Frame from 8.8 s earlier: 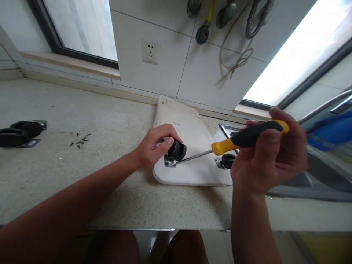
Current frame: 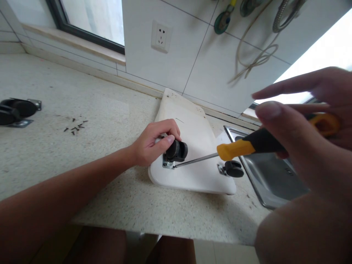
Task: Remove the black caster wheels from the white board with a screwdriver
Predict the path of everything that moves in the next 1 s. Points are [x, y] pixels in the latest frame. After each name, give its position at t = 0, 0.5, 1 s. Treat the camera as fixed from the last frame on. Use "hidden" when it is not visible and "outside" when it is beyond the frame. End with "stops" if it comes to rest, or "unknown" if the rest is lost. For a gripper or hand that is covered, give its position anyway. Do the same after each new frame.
yellow and black screwdriver: [259, 142] [280, 161] [308, 186]

